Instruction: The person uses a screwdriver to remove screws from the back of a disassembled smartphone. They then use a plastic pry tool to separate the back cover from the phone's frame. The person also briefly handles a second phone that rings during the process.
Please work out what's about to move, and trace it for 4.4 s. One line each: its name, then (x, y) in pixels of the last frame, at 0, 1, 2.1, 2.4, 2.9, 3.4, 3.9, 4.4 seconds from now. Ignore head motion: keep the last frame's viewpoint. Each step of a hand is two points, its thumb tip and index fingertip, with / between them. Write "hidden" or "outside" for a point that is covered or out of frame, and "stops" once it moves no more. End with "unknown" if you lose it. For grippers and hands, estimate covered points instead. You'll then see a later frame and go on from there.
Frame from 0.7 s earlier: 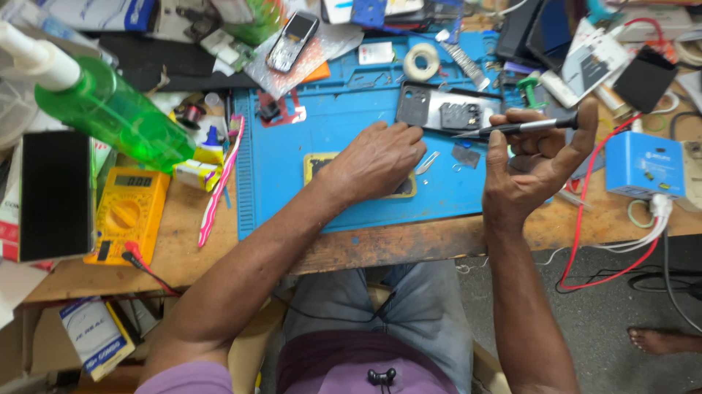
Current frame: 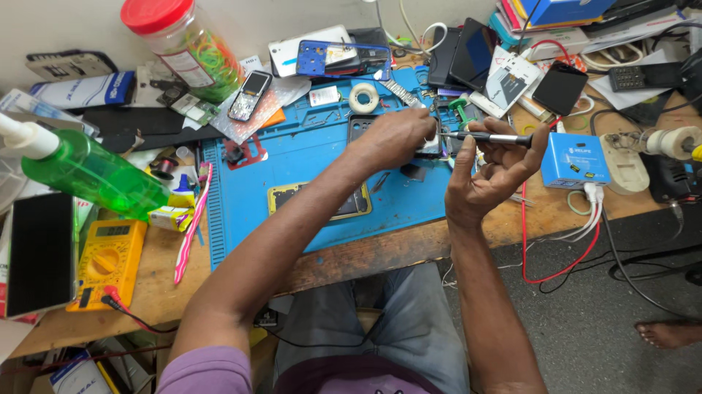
black and silver precision screwdriver: (489, 138) (382, 168) (403, 156) (507, 142) (436, 142) (376, 157) (374, 157) (370, 158)
left hand: (417, 140)/(424, 136) (354, 204)/(356, 170) (369, 187)/(365, 181) (404, 153)/(403, 153) (361, 160)/(364, 144) (348, 196)/(349, 172) stops
right hand: (467, 141)/(540, 133) (379, 175)/(394, 136) (394, 169)/(436, 125) (479, 144)/(561, 142) (425, 147)/(474, 118) (372, 166)/(387, 126) (372, 167)/(386, 130) (366, 170)/(371, 129)

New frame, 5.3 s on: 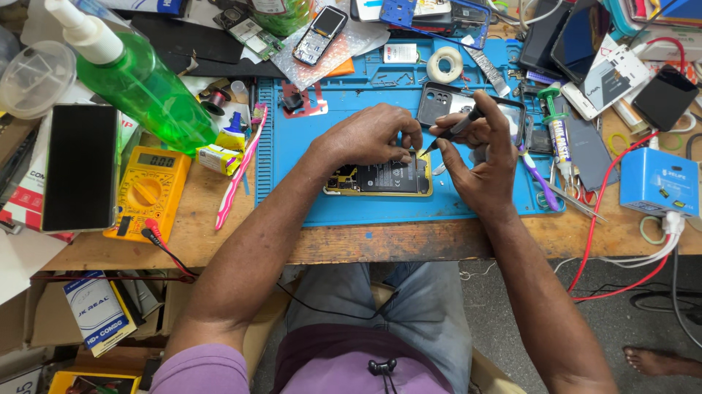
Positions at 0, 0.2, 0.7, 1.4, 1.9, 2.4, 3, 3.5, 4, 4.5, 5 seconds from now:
black and silver precision screwdriver: (452, 131) (449, 133) (449, 133) (446, 135) (456, 130) (512, 113) (515, 113) (518, 113) (529, 114) (461, 198) (455, 201)
opened yellow-framed smartphone: (378, 174) (378, 174) (378, 174) (378, 174) (378, 174) (378, 174) (378, 174) (378, 174) (371, 178) (423, 107) (456, 97)
left hand: (408, 168)/(415, 151) (408, 168)/(414, 151) (409, 167)/(415, 152) (408, 168)/(414, 151) (409, 166)/(415, 151) (412, 157)/(412, 156) (415, 151)/(416, 148) (416, 139)/(412, 129) (374, 210)/(375, 159) (422, 118)/(431, 103) (468, 119)/(480, 109)
right hand: (439, 143)/(479, 93) (436, 144)/(474, 93) (437, 145)/(472, 97) (432, 147)/(467, 101) (441, 145)/(488, 95) (485, 122)/(568, 94) (490, 119)/(575, 92) (491, 121)/(572, 93) (506, 118)/(586, 96) (466, 208)/(456, 191) (536, 144)/(537, 98)

